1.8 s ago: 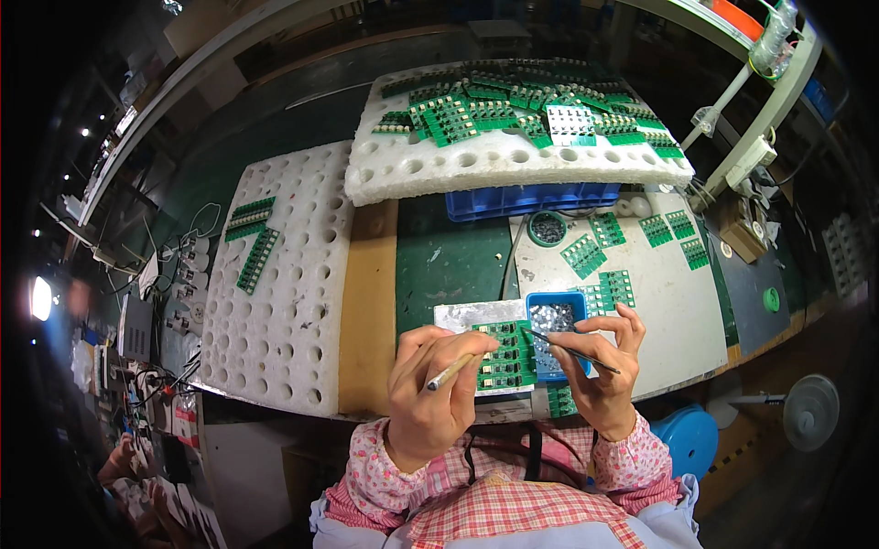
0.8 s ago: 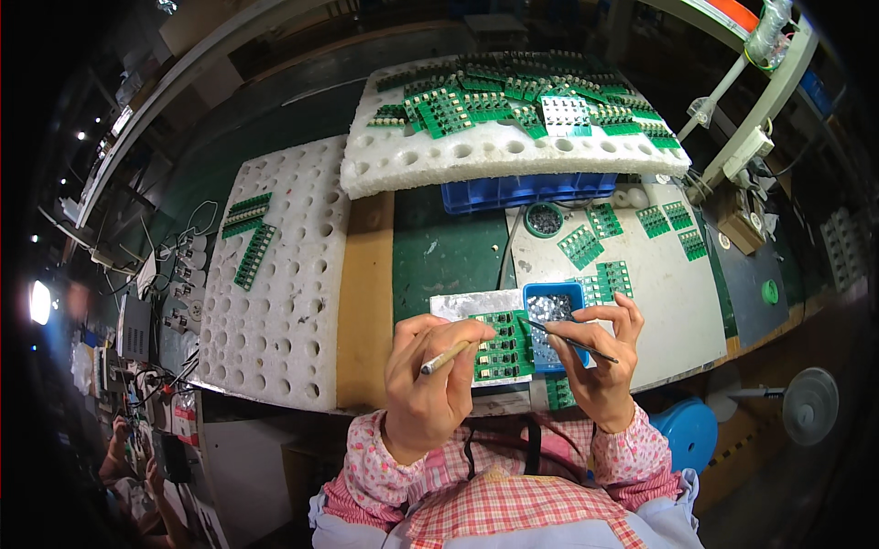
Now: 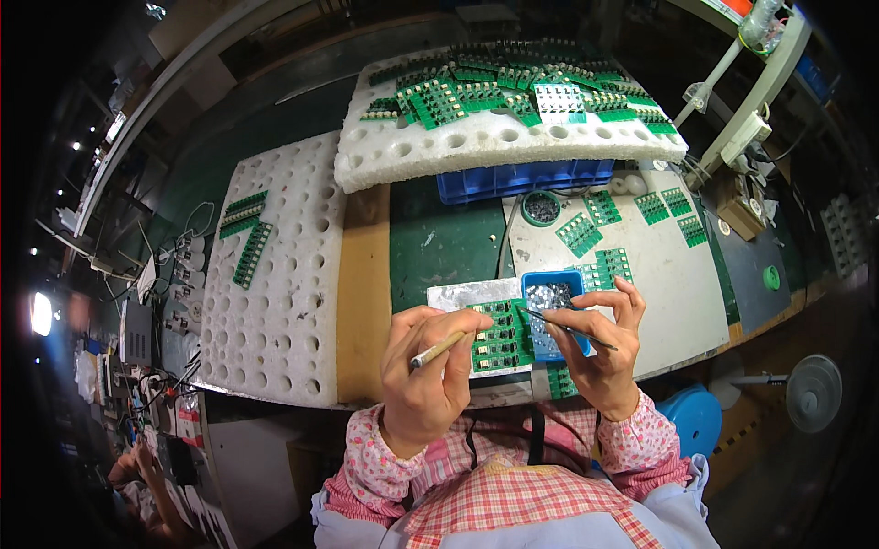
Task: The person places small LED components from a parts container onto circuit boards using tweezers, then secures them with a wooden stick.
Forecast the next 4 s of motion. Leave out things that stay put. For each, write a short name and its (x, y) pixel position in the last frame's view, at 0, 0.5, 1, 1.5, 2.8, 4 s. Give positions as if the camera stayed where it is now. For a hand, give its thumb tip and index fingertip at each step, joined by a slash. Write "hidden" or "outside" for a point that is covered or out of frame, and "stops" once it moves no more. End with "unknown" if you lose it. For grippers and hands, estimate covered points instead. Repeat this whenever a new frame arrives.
wooden stick: (444, 346) (448, 356) (404, 393) (417, 386) (440, 385) (441, 381)
black tweezers: (567, 329) (606, 340) (607, 347) (602, 352) (565, 355) (566, 354)
left hand: (471, 331)/(475, 319) (466, 337)/(478, 325) (437, 370)/(439, 356) (437, 367)/(445, 354) (462, 364)/(465, 353) (462, 361)/(466, 350)
right hand: (551, 329)/(552, 318) (579, 333)/(581, 321) (578, 343)/(583, 329) (572, 350)/(577, 335) (544, 355)/(548, 339) (546, 354)/(551, 340)

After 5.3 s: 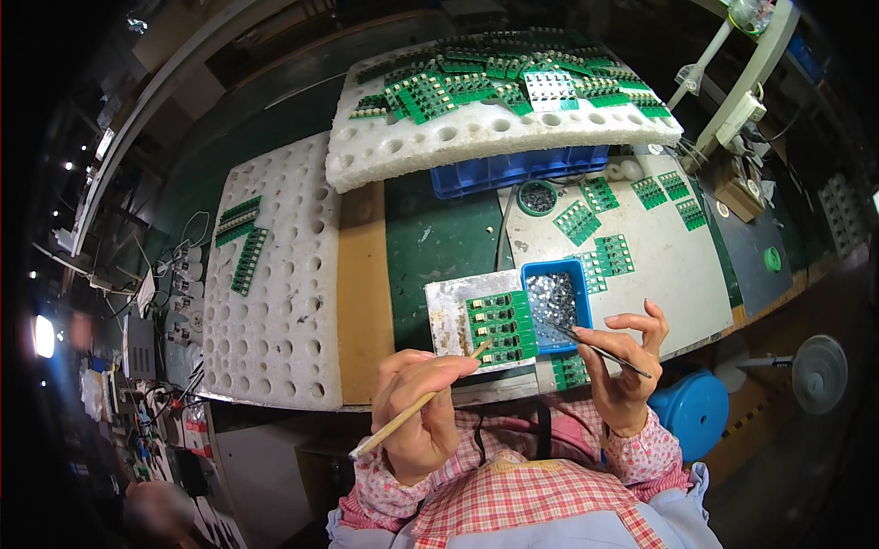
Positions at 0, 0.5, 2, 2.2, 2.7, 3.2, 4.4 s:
wooden stick: (422, 402) (438, 390) hidden hidden (442, 399) hidden (447, 401)
black tweezers: (602, 351) (600, 354) (550, 357) (552, 358) (552, 358) (559, 358) (575, 352)
right hand: (578, 347)/(581, 335) (576, 352)/(580, 339) (530, 353)/(524, 337) (530, 354)/(525, 338) (530, 352)/(524, 338) (535, 354)/(531, 341) (555, 353)/(556, 340)

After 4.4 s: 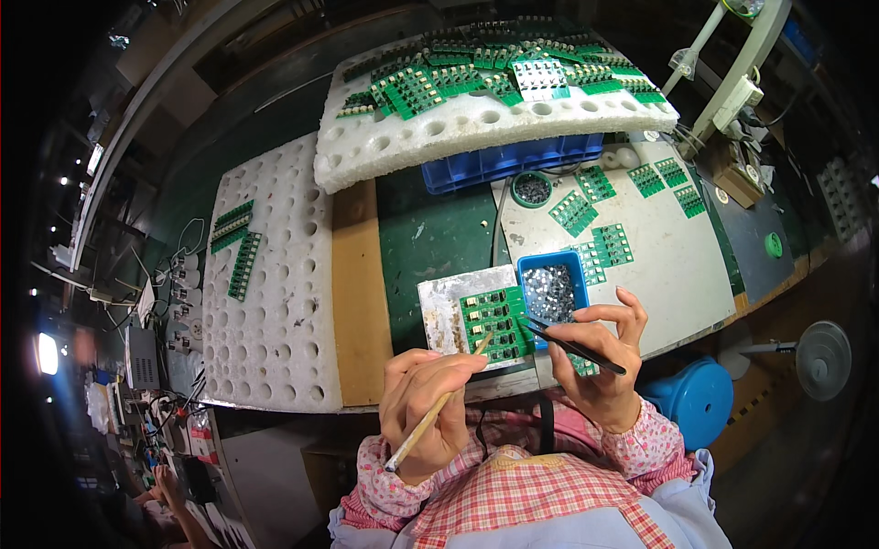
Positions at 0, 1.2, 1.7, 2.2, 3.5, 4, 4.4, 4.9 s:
wooden stick: (441, 404) hidden (425, 436) (440, 417) (448, 415) stops
black tweezers: (573, 347) (582, 377) (583, 375) (583, 373) (588, 384) (554, 395) stops
right hand: (552, 348)/(553, 335) (555, 376)/(558, 365) (554, 371)/(558, 361) (553, 372)/(558, 361) (554, 382)/(560, 368) (533, 390)/(532, 377) stops

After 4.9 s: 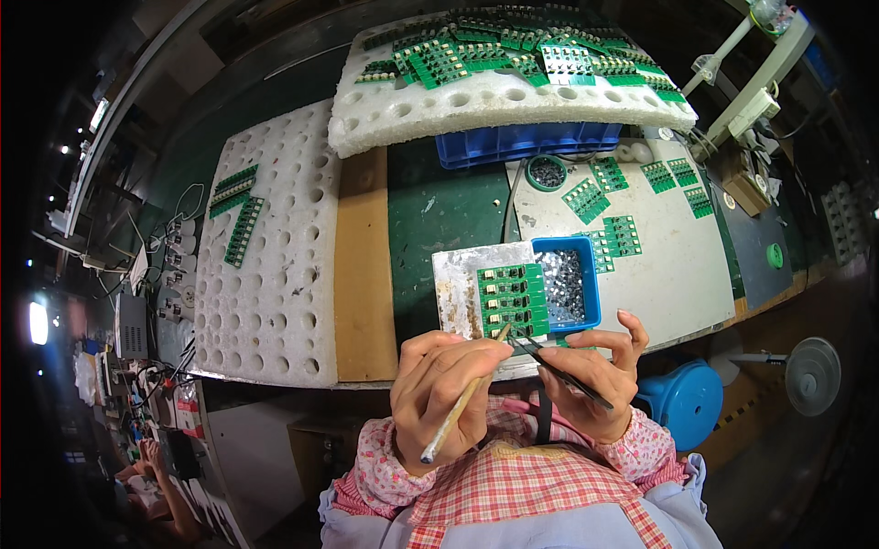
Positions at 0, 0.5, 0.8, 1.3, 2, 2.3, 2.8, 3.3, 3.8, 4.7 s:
wooden stick: (467, 393) (467, 395) (467, 396) (466, 392) (446, 444) (418, 461) (355, 442) (356, 440) (355, 436) (370, 406)
black tweezers: (563, 375) (570, 378) (607, 376) (608, 316) (606, 314) (595, 324) (578, 314) (575, 316) (567, 313) (638, 305)
green circuit board: (512, 302) (512, 302) (512, 302) (512, 302) (512, 302) (512, 302) (512, 302) (512, 302) (511, 304) (619, 274)
right hand: (542, 371)/(544, 353) (547, 373)/(551, 356) (565, 365)/(573, 352) (636, 349)/(616, 311) (612, 337)/(602, 310) (597, 326)/(586, 309) (585, 319)/(575, 316) (584, 318)/(571, 317) (576, 319)/(566, 318) (644, 311)/(631, 309)

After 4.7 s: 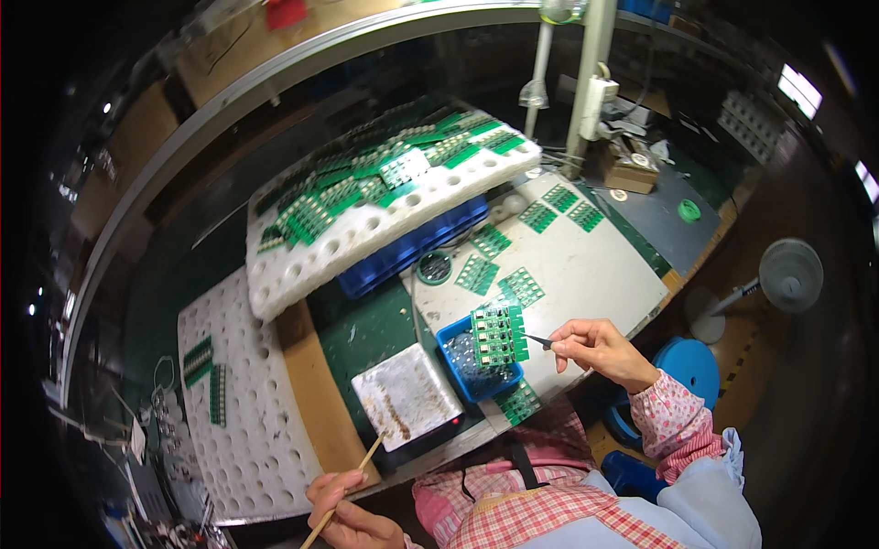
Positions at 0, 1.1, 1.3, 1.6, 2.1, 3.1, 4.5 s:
wooden stick: (339, 497) (347, 471) (345, 472) (344, 477) (374, 513) (492, 519) (622, 281)
black tweezers: (549, 343) (586, 263) (585, 262) (585, 260) (606, 281) (605, 423) (676, 253)
green circuit board: (499, 335) (571, 237) stops
left hand: (335, 503)/(334, 487) (318, 517)/(321, 494) (314, 518)/(321, 496) (313, 523)/(321, 503) outside/(341, 542) (499, 509)/(505, 504) (617, 310)/(611, 294)
right hand: (555, 347)/(547, 348) (586, 257)/(579, 263) (583, 257)/(578, 262) (582, 256)/(577, 262) (601, 273)/(595, 280) (600, 427)/(599, 429) (673, 257)/(675, 251)

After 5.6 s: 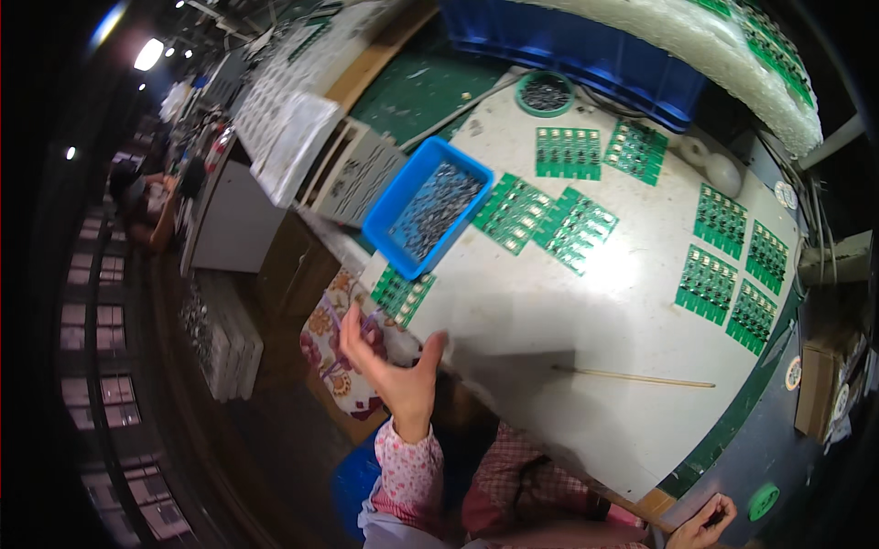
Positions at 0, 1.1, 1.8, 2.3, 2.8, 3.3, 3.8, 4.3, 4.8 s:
black tweezers: (716, 517) (725, 488) (725, 510) (788, 485) (785, 500) stops
green circuit board: (401, 292) (422, 269) (386, 308) (688, 508) (714, 503) (716, 506) (721, 508) (698, 512) (698, 510)
round green lid: (764, 502) (764, 502) (764, 502) (764, 502) (789, 475) stops
small metal blade: hidden hidden (807, 453) (807, 453) (807, 453) (806, 452) (748, 498) (724, 490) (731, 505)
left hand: (435, 331)/(356, 309) (433, 292)/(386, 266) (357, 305)/(367, 308) (696, 483)/(683, 471) (716, 485)/(723, 464) (680, 515)/(708, 484) (702, 518)/(719, 486) (675, 520)/(689, 495) (675, 515)/(685, 496)
right hand: (711, 495)/(719, 495) (726, 468)/(726, 467) (726, 494)/(730, 485) (779, 477)/(790, 472) (762, 468)/(801, 448) (805, 451)/(810, 448) (755, 496)/(756, 488) (725, 497)/(729, 491) (727, 512)/(727, 500)

